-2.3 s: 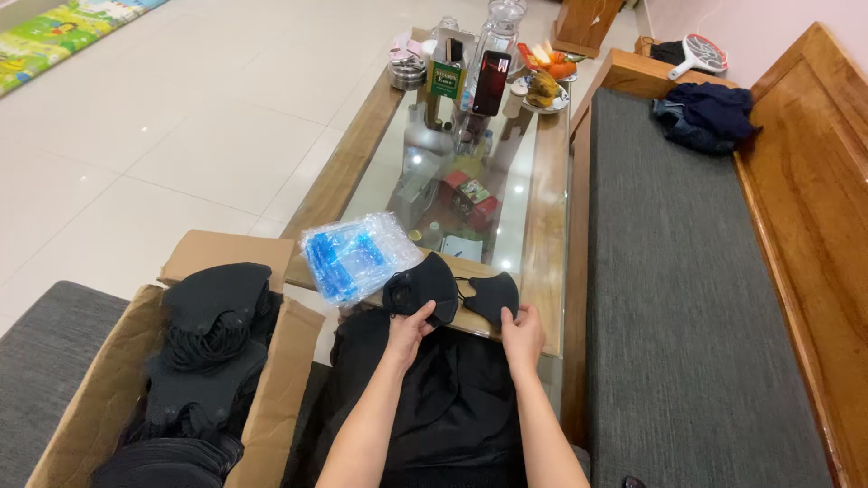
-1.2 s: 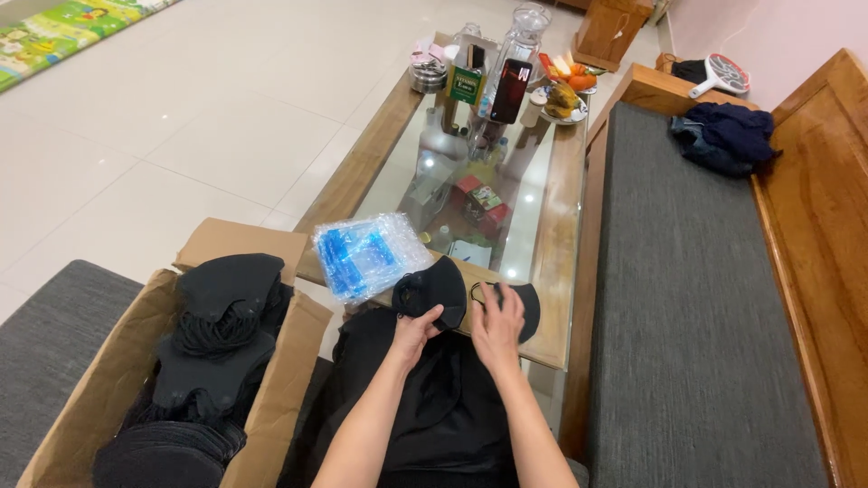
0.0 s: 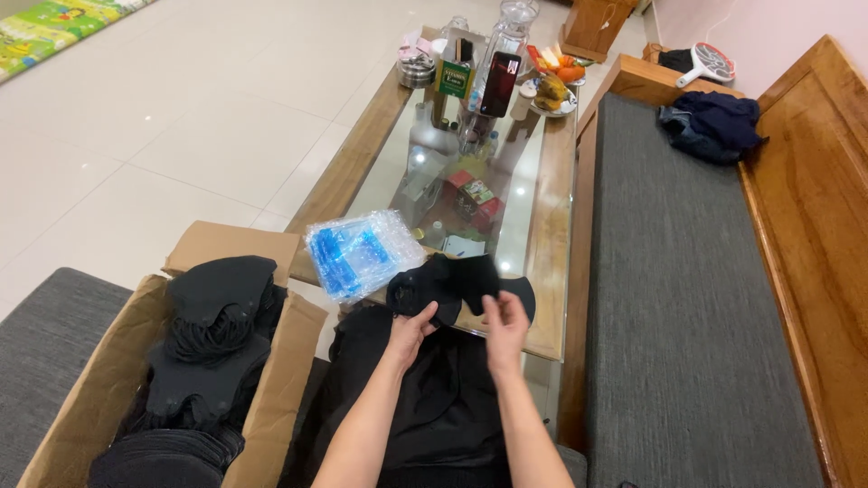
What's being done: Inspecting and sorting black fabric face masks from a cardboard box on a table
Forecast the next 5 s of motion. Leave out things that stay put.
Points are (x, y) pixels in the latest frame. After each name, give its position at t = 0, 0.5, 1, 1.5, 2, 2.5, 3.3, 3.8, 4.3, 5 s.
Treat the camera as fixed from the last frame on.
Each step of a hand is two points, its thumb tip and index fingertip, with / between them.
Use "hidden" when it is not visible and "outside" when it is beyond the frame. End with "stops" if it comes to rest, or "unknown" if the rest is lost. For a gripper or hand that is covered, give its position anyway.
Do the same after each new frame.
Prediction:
black fabric face mask: (471, 279) (508, 299) (509, 298) (513, 303) (513, 303) hidden hidden hidden hidden hidden
black fabric face mask: hidden hidden hidden hidden (437, 286) (506, 284) (506, 280) (513, 299) stops
right hand: (487, 298)/(492, 296) (519, 313)/(531, 311) (513, 315)/(524, 304) (448, 301)/(459, 273) (453, 302)/(455, 296) (509, 304)/(512, 306) (520, 295)/(525, 291) (525, 315)/(545, 304) (503, 320)/(512, 301) (464, 307)/(466, 287)

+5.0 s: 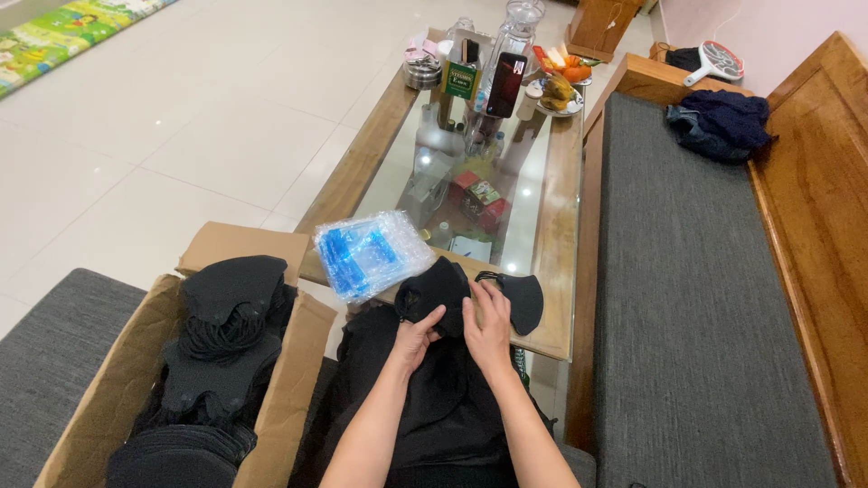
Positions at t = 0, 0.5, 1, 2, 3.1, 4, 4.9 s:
black fabric face mask: hidden hidden (455, 293) (520, 294) (529, 301) (529, 301) hidden
black fabric face mask: hidden hidden hidden hidden hidden (445, 291) (522, 296)
right hand: (467, 299)/(469, 280) (456, 289)/(459, 283) (469, 304)/(470, 301) (529, 313)/(539, 299) (469, 284)/(467, 274) (457, 308)/(457, 302) (531, 308)/(543, 305)

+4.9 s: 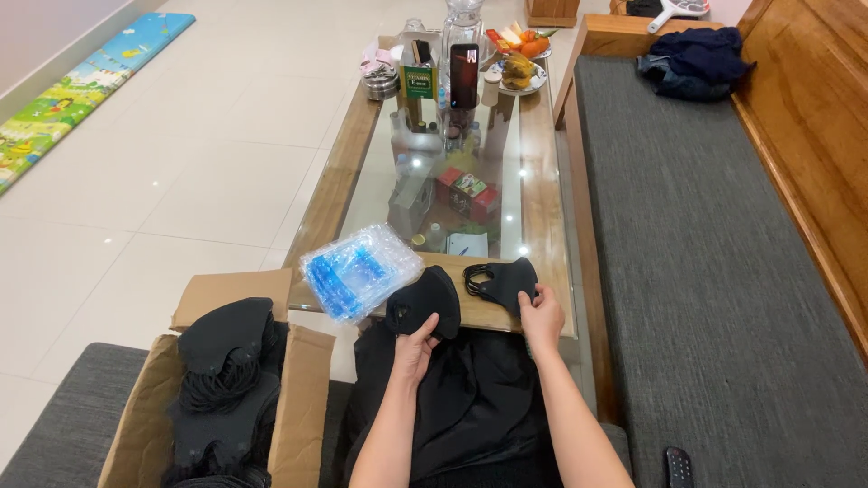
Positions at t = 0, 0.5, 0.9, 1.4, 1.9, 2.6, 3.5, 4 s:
left hand: (439, 313)/(429, 303) (441, 312)/(430, 303) (441, 308)/(431, 306) (445, 307)/(436, 321) (443, 307)/(436, 304) stops
right hand: (522, 294)/(535, 288) (519, 293)/(537, 282) (514, 290)/(528, 274) (432, 286)/(430, 268) (445, 307)/(449, 294) (521, 292)/(523, 288) (525, 293)/(541, 285) (527, 293)/(542, 285)

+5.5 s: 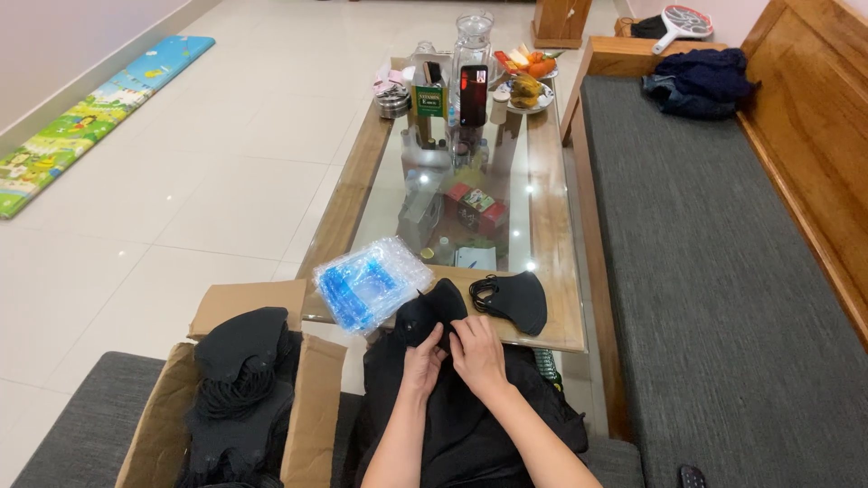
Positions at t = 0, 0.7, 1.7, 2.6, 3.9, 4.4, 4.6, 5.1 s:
black fabric face mask: (435, 310) (514, 295) (519, 296) (521, 300) hidden hidden hidden hidden
left hand: (445, 322)/(438, 318) (444, 325)/(431, 312) (443, 321)/(433, 313) (449, 323)/(435, 313) (446, 327)/(431, 313) (449, 331)/(435, 317) (453, 336)/(438, 317) (457, 338)/(441, 320)
right hand: (452, 332)/(451, 326) (525, 311)/(530, 309) (532, 314)/(542, 303) (452, 321)/(453, 310) (527, 309)/(538, 299) (460, 334)/(473, 304) (462, 336)/(475, 307) (446, 309)/(448, 304)

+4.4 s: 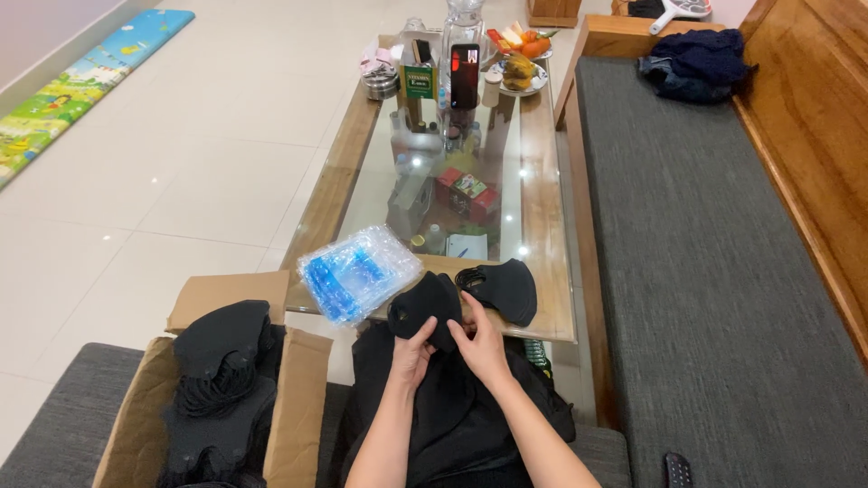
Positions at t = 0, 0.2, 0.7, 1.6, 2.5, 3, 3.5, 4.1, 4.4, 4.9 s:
black fabric face mask: hidden hidden hidden (451, 289) (505, 283) (504, 285) (508, 287) (508, 287) (508, 287) hidden
right hand: (448, 322)/(462, 292) (450, 323)/(464, 294) (435, 297)/(437, 291) (472, 297)/(473, 290) (516, 297)/(537, 282) (515, 295)/(535, 284) (448, 294)/(447, 276) (442, 315)/(443, 303) (455, 314)/(455, 308) (513, 292)/(516, 291)

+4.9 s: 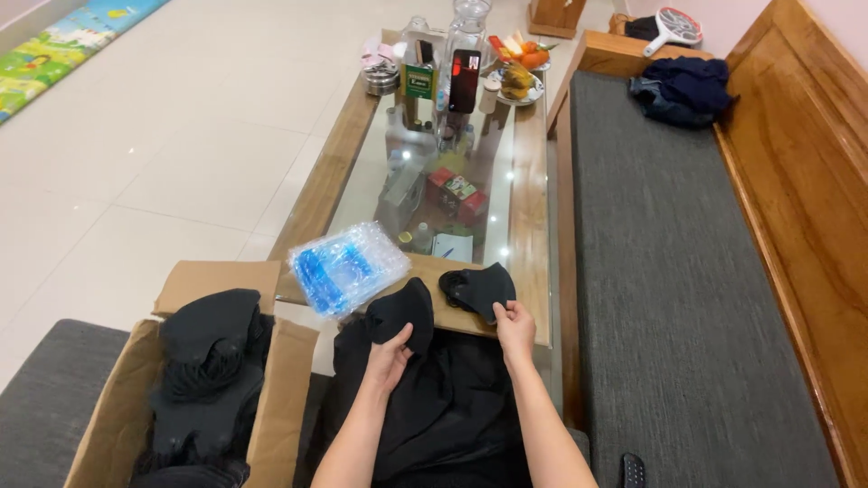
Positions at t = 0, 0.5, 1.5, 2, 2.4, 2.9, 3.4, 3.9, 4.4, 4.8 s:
stack of black face masks: (401, 314) (406, 317) (455, 315) (442, 318) (424, 331) (397, 339) (404, 343) (417, 334) (428, 340) (415, 339)
black fabric face mask: (487, 290) (492, 286) (501, 276) (501, 276) (501, 276) (501, 276) hidden hidden hidden hidden
black fabric face mask: hidden hidden hidden hidden (443, 319) (462, 283) (486, 287) stops
left hand: (413, 325)/(401, 308) (415, 325)/(410, 311) (463, 329)/(457, 314) (453, 331)/(441, 313) (444, 336)/(441, 330) (410, 351)/(396, 341) (417, 355)/(408, 340) (428, 343)/(420, 331) (442, 348)/(431, 331) (432, 347)/(421, 334)
right hand: (497, 304)/(500, 304) (503, 304)/(517, 296) (479, 323)/(502, 292) (463, 307)/(465, 292) (450, 335)/(450, 319) (477, 295)/(483, 297) (500, 293)/(509, 288) (502, 293)/(519, 278) (454, 309)/(450, 293) (446, 340)/(446, 334)

